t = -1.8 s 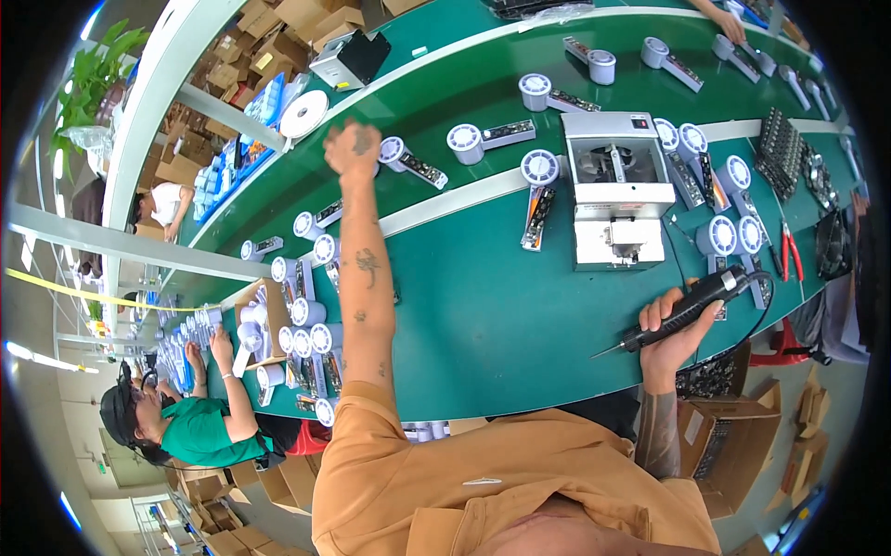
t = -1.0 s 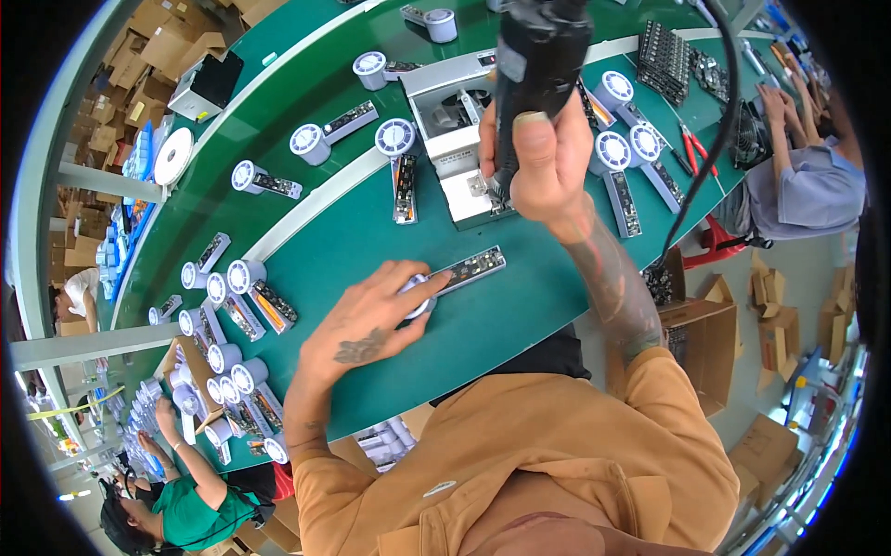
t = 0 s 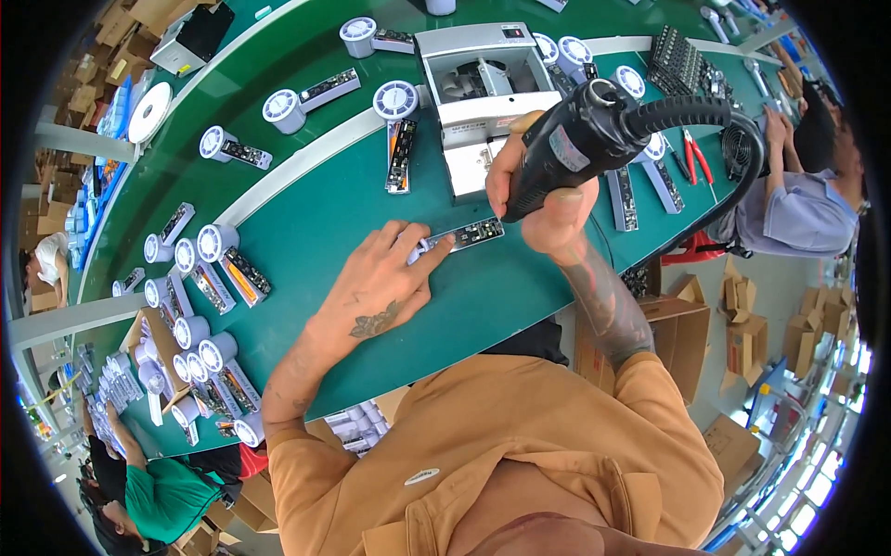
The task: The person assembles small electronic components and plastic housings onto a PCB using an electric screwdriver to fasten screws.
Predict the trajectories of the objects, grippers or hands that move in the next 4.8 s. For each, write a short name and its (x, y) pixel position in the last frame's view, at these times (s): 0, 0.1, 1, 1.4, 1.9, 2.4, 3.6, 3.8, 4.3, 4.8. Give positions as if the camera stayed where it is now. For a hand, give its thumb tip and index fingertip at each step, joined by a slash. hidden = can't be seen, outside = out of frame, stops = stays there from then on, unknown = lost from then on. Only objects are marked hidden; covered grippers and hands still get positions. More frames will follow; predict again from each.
black electric screwdriver: (571, 146) (607, 152) (600, 133) (611, 158) (631, 96) (552, 117) (571, 77) (580, 122) (545, 144) (543, 180)
lavender handheld fan housing with circuit board: (450, 240) (453, 244) (465, 240) (466, 241) (481, 240) (468, 243) (476, 243) (475, 244) (466, 246) (460, 248)
left hand: (418, 278)/(447, 240) (420, 276)/(448, 242) (436, 273)/(463, 240) (436, 278)/(463, 242) (462, 278)/(480, 236) (447, 282)/(437, 228) stops
right hand: (584, 199)/(511, 130) (624, 198)/(545, 117) (623, 162)/(561, 104) (638, 202)/(563, 124) (656, 148)/(548, 54) (587, 147)/(501, 86) (596, 101)/(533, 45) (602, 158)/(524, 86) (577, 180)/(496, 112) (543, 254)/(478, 161)

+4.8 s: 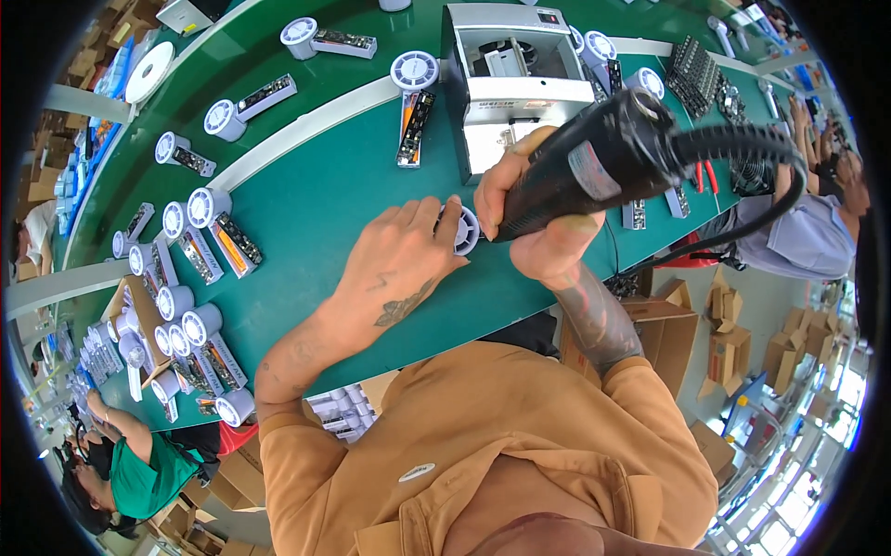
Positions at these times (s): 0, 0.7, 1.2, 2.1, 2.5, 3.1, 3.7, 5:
black electric screwdriver: (585, 167) (604, 229) (602, 233) (650, 63) (649, 145) (626, 156) (656, 77) (702, 193)
lavender handheld fan housing with circuit board: (471, 229) (179, 69) (207, 94) stops
lavender handheld fan housing with circuit board: (182, 153) (182, 153) (172, 164) (451, 229) (477, 232) (485, 234) (478, 219) (506, 227)
left hand: (452, 267)/(450, 209) (184, 103)/(171, 79) (172, 126)/(161, 123) (423, 184)/(400, 204) (482, 232)/(456, 225) (474, 243)/(461, 242) (464, 240)/(458, 221) (486, 244)/(487, 228)
right hand: (587, 242)/(512, 140) (646, 224)/(599, 195) (643, 227)/(600, 197) (659, 86)/(609, 38) (695, 186)/(608, 98) (657, 203)/(573, 119) (685, 123)/(595, 35) (754, 270)/(673, 120)

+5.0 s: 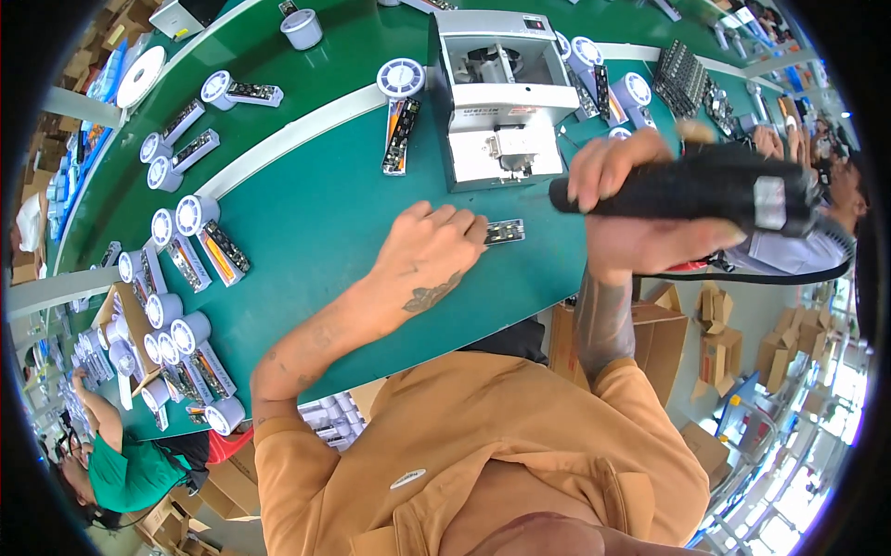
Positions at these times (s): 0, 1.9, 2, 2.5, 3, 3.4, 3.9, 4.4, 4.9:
black electric screwdriver: (682, 190) (662, 214) (715, 199) (619, 70) (600, 129) (564, 136) (618, 176) (617, 90) (582, 156)
lavender handheld fan housing with circuit board: (489, 232) (465, 234) (470, 236) (468, 237) (464, 236) (460, 238) (469, 241) (469, 236) (461, 237)
left hand: (469, 249)/(469, 234) (437, 274)/(422, 217) (436, 273)/(423, 218) (435, 275)/(421, 216) (436, 273)/(423, 216) stops
right hand: (739, 265)/(652, 118) (706, 286)/(644, 155) (735, 298)/(698, 132) (668, 113)/(573, 33) (661, 181)/(549, 73) (605, 185)/(506, 101) (646, 237)/(524, 135) (639, 141)/(572, 55) (635, 203)/(530, 108)

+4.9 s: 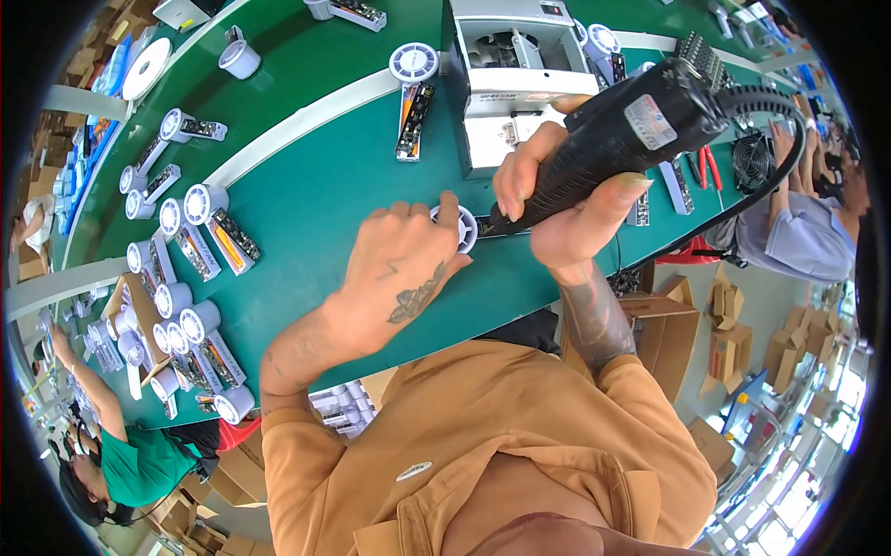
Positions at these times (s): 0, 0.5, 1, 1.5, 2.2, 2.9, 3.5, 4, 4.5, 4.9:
black electric screwdriver: (606, 146) (614, 180) (610, 221) (610, 221) (664, 202) (647, 119) (615, 116) (720, 127) (648, 127) (632, 136)
lavender handheld fan housing with circuit board: (477, 227) (477, 229) (472, 233) (275, 77) (266, 86) stops
lavender handheld fan housing with circuit board: (189, 128) (189, 128) (189, 128) (189, 128) (193, 108) (465, 214) stops
left hand: (453, 262)/(442, 210) (457, 261)/(440, 217) (442, 249)/(429, 209) (274, 94)/(249, 89) (158, 183)/(168, 132) (460, 233)/(453, 193) (467, 227)/(462, 204) (466, 234)/(466, 205) unknown
right hand: (661, 199)/(551, 95) (645, 247)/(541, 123) (653, 292)/(566, 190) (662, 216)/(622, 184) (712, 210)/(672, 155) (682, 143)/(599, 65) (639, 160)/(566, 88) (761, 195)/(629, 103) (688, 160)/(598, 79) (668, 168)/(584, 91)

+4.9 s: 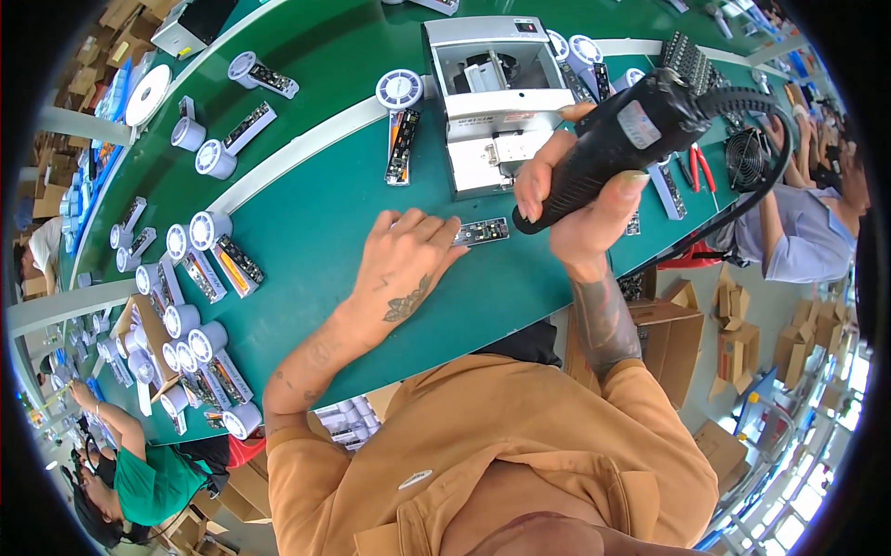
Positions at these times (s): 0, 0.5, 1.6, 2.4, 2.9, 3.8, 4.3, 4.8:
black electric screwdriver: (607, 150) (606, 209) (539, 121) (464, 140) (662, 127) (553, 161) (577, 162) (557, 186)
lavender handheld fan housing with circuit board: (462, 234) (464, 233) (453, 240) (440, 244) (463, 241) (452, 243) stops
left hand: (458, 252)/(454, 225) (458, 253)/(456, 225) (431, 277)/(418, 217) (433, 273)/(420, 226) stops
right hand: (641, 180)/(560, 108) (605, 263)/(536, 170) (593, 149)/(494, 80) (455, 220)/(420, 152) (692, 189)/(582, 65) (597, 207)/(493, 122) (633, 210)/(517, 100) (584, 263)/(487, 141)

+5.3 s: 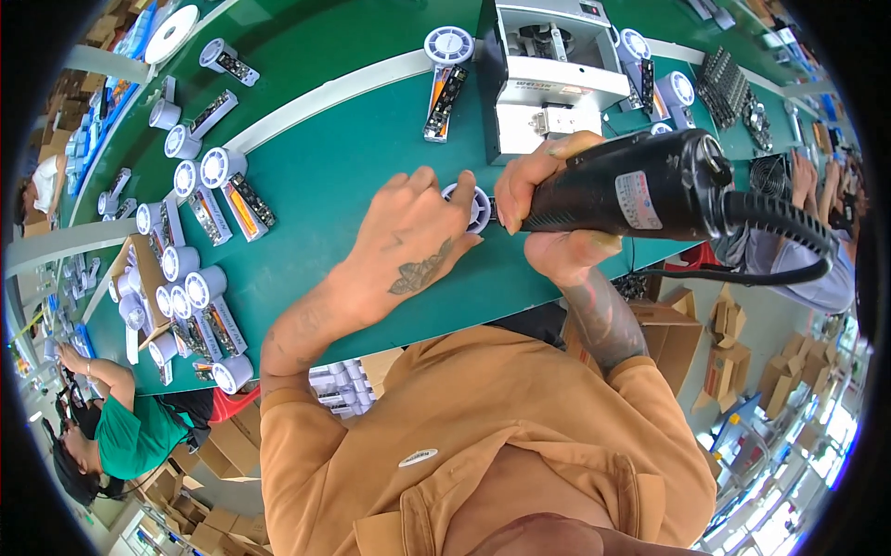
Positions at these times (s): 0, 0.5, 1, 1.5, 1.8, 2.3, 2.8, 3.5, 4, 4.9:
black electric screwdriver: (620, 188) (626, 220) (613, 224) (614, 221) (611, 219) (616, 224) (694, 219) (694, 137) (662, 126) (670, 168)
lavender handheld fan housing with circuit board: (486, 210) (302, 68) (291, 49) stops
lavender handheld fan housing with circuit board: (164, 107) (164, 107) (160, 92) (158, 83) (324, 119) (377, 122) stops
lavender handheld fan housing with circuit board: (227, 61) (227, 61) (227, 61) (227, 61) (227, 61) (227, 61) (204, 107) (477, 213) (502, 212) (505, 207)
left hand: (467, 240)/(462, 185) (298, 97)/(285, 59) (189, 83)/(180, 66) (167, 98)/(156, 90) (288, 142)/(317, 101) (189, 67)/(211, 28) (182, 121)/(196, 73) (468, 231)/(457, 184) (499, 225)/(492, 205) (490, 224)/(487, 203)
right hand: (612, 259)/(549, 131) (685, 234)/(640, 169) (659, 224)/(622, 189) (653, 219)/(620, 185) (652, 216)/(616, 183) (657, 223)/(620, 183) (738, 229)/(704, 174) (734, 179)/(657, 72) (709, 167)/(632, 74) (692, 231)/(630, 126)

